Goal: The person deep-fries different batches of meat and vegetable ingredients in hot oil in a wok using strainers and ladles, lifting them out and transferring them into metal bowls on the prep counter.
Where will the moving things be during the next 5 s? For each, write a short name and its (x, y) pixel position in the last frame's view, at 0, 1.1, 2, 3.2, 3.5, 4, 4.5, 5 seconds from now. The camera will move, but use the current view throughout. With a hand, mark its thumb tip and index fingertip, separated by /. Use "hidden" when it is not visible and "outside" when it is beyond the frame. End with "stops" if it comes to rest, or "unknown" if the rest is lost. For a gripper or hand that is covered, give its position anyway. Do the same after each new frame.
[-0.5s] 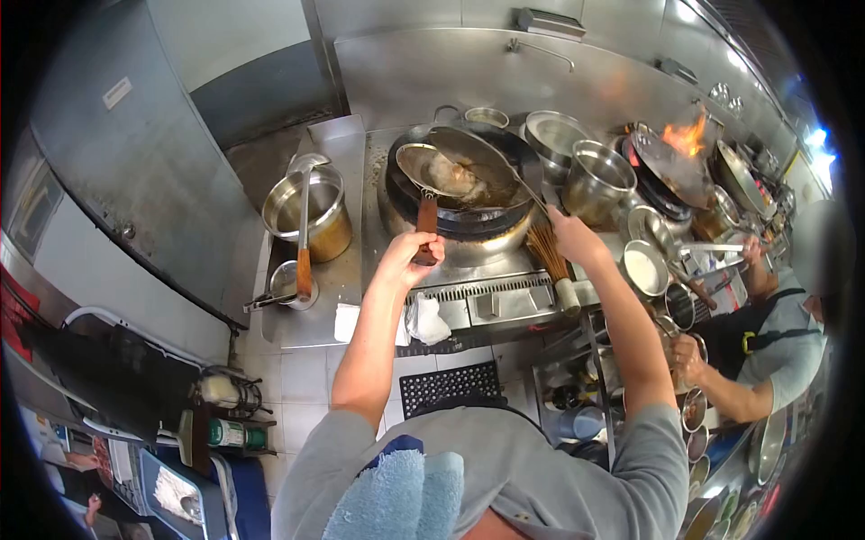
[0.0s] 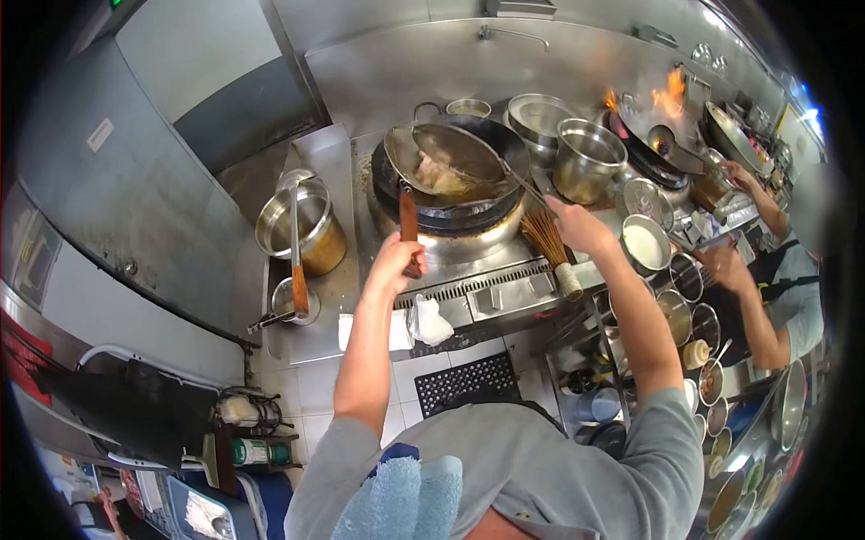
wooden-handled wire skimmer: (408, 186) (433, 192) (441, 199) (440, 225) stops
round fine-mesh strainer: (459, 155) (497, 125) (597, 137) stops
left hand: (420, 244)/(416, 238) (399, 285)/(404, 248) (439, 310)/(433, 275) (415, 423)/(420, 417) (393, 442)/(399, 440) (443, 356)/(448, 350) (461, 411)/(464, 407) (440, 426)/(442, 423)
right hand: (562, 224)/(550, 195) (545, 205)/(540, 189) (665, 209)/(636, 194) (571, 522)/(563, 528) outside stops

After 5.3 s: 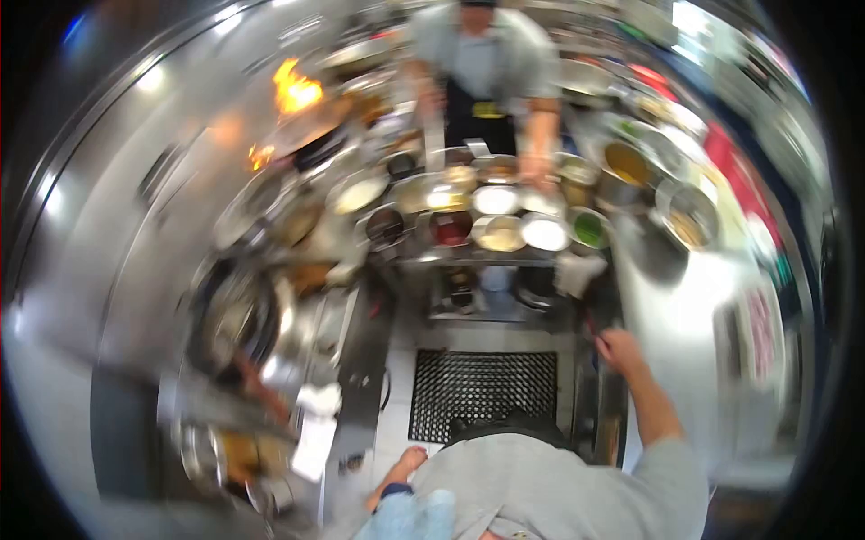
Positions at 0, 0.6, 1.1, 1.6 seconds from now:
left hand: (426, 455)/(426, 452) (432, 473)/(434, 473) (432, 457)/(436, 458) (430, 418)/(424, 419)

